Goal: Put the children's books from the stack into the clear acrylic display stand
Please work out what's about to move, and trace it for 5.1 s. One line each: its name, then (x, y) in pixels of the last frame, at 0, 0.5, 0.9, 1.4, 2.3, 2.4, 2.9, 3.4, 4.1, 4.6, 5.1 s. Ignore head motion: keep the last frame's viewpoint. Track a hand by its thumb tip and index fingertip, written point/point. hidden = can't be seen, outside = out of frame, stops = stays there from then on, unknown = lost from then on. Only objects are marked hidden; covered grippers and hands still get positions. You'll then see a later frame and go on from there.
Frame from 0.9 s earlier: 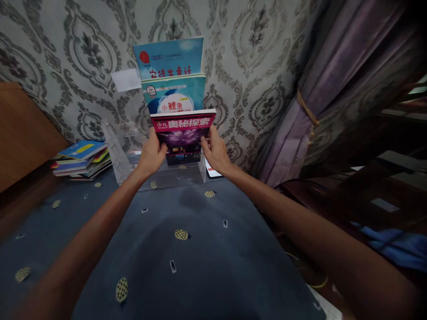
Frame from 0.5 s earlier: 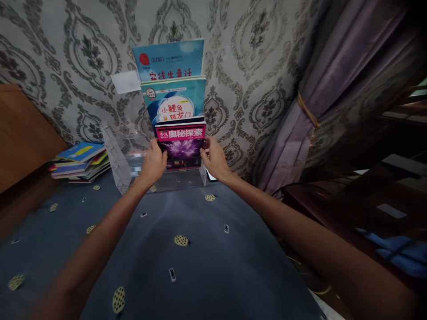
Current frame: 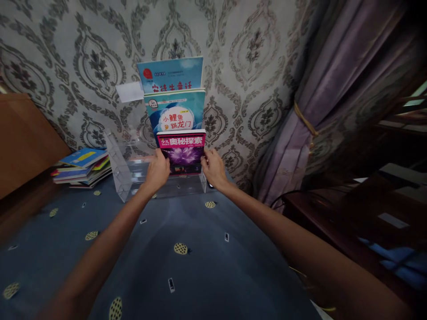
left hand: (166, 159)/(164, 154) (166, 158)/(163, 153) (166, 158)/(164, 153) (167, 159)/(164, 152) (166, 161)/(165, 154) (166, 161)/(165, 154) (167, 162)/(163, 154) (167, 166)/(162, 153) (93, 169)/(83, 160) (86, 165)/(83, 168) (90, 165)/(87, 164)
right hand: (202, 157)/(197, 153) (203, 156)/(196, 154) (203, 156)/(196, 151) (202, 154)/(198, 157) (201, 156)/(199, 159) (201, 156)/(199, 159) (201, 158)/(199, 161) (202, 160)/(198, 157) (200, 209)/(197, 206) (198, 208)/(195, 209) (199, 209)/(196, 210)

